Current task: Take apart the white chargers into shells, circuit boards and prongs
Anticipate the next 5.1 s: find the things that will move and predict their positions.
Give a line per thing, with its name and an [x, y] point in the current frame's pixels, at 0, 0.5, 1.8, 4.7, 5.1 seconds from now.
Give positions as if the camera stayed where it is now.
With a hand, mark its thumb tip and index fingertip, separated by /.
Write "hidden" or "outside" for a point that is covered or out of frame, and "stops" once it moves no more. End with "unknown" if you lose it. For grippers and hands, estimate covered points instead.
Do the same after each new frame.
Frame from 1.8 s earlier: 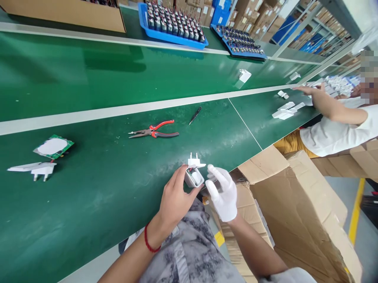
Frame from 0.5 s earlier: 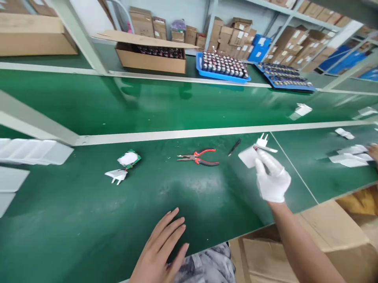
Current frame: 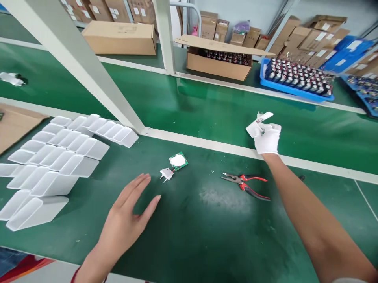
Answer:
white charger with loose prong cap: [255, 127] outside stops
green circuit board with wired prong cap: [178, 161] [174, 165] outside outside outside
white charger shell: hidden hidden [266, 274] outside outside
left hand: [158, 197]/[155, 178] [127, 156]/[118, 142] outside/[267, 252] outside outside
right hand: [258, 129]/[262, 125] [192, 170]/[170, 159] outside/[313, 263] outside outside

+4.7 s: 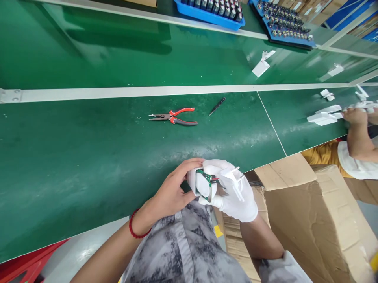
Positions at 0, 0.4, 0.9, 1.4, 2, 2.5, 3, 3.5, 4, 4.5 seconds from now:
green circuit board with wired prong cap: [204, 185] [203, 184] [197, 175] [192, 169] [190, 170] [192, 170] [192, 166] [198, 155] [204, 154] hidden
white charger shell: [194, 181] [194, 180] [195, 173] [194, 169] [192, 171] [193, 171] [194, 168] [203, 156] [207, 154] [216, 141]
left hand: [199, 189]/[203, 166] [200, 189]/[203, 166] [205, 187]/[196, 161] [203, 181]/[193, 157] [190, 177]/[192, 159] [195, 177]/[190, 160] [191, 182]/[191, 159] [178, 182]/[176, 161] [177, 186]/[179, 168] [175, 189]/[176, 175]
right hand: [197, 199]/[203, 175] [199, 198]/[203, 167] [201, 197]/[199, 158] [197, 186]/[198, 157] [191, 184]/[185, 166] [198, 185]/[195, 166] [195, 176]/[187, 168] [203, 160]/[196, 152] [201, 162]/[210, 141] [220, 132]/[209, 125]

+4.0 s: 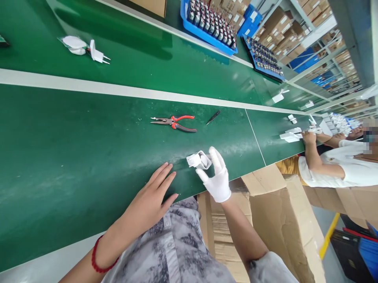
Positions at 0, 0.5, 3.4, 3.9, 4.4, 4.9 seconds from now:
white charger shell: [203, 160] [211, 145] [230, 89] stops
green circuit board with wired prong cap: [3, 41] [3, 41] [3, 41] [102, 56] hidden [191, 159]
white charger shell: hidden hidden hidden hidden outside [152, 168]
right hand: [199, 168]/[209, 149] [219, 141]/[209, 134] [223, 75]/[223, 78] [159, 77]/[149, 74] [198, 127]/[199, 110] [209, 160]/[206, 127]

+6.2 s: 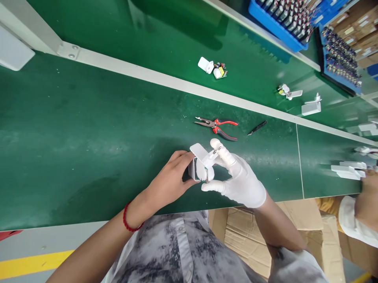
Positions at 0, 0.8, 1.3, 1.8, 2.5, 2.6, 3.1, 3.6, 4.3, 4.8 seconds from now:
green circuit board with wired prong cap: [203, 171] [203, 173] [203, 178] [200, 176] [195, 173] [195, 174] [192, 161] hidden hidden hidden
white charger shell: [194, 170] [194, 170] [196, 170] [197, 167] [203, 169] [204, 170] [223, 165] [226, 190] [192, 175] [202, 167]
green circuit board with yellow transformer and prong cap: [220, 71] [220, 71] [220, 71] [220, 71] [270, 86] [275, 88] [242, 156] [238, 158] stops
left hand: [195, 177]/[199, 158] [194, 177]/[200, 161] [191, 178]/[200, 160] [193, 175]/[202, 161] [199, 168]/[205, 158] [199, 164]/[206, 160] [199, 151]/[198, 145] [212, 177]/[218, 164] [192, 166]/[196, 155] unknown
right hand: [201, 187]/[213, 141] [199, 185]/[209, 142] [202, 191]/[214, 142] [197, 173]/[201, 150] unknown

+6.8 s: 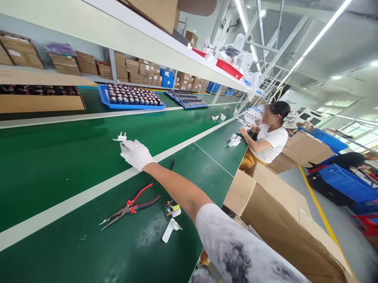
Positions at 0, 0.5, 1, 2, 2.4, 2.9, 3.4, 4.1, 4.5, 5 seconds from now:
white charger shell: [125, 147] [152, 155] stops
green circuit board with yellow transformer and prong cap: [172, 209] [173, 207] [173, 209] [172, 213] [155, 249] [145, 278] [152, 247] outside outside outside
white charger shell: hidden hidden hidden outside [134, 282] outside outside outside outside outside
right hand: [121, 155]/[121, 144] [177, 212]/[167, 198] [188, 220]/[176, 195] [180, 210]/[166, 195] [165, 255]/[154, 204] outside/[155, 210] [159, 251]/[154, 206] outside/[149, 225] outside/[146, 232] outside/[138, 244]

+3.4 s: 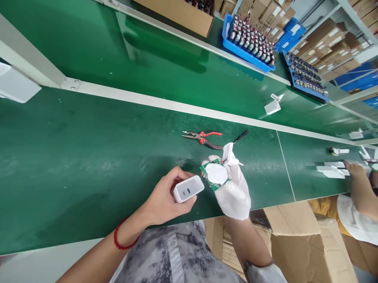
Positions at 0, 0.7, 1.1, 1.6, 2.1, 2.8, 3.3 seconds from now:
green circuit board with yellow transformer and prong cap: [216, 174] [201, 186] [200, 185] [198, 182] [192, 181] [194, 182] hidden
white charger shell: [188, 189] [189, 184] [190, 184] [189, 183] [189, 181] [193, 181] [190, 179]
left hand: [196, 196]/[191, 184] [192, 193]/[196, 168] [197, 193]/[197, 167] [193, 190]/[197, 167] [195, 186]/[194, 164] [194, 186]/[191, 167] [172, 217]/[174, 185]
right hand: [228, 182]/[227, 149] [202, 209]/[232, 158] [200, 208]/[222, 160] [200, 200]/[223, 162] [194, 183]/[194, 159] [204, 181]/[204, 165] [189, 183]/[185, 172]

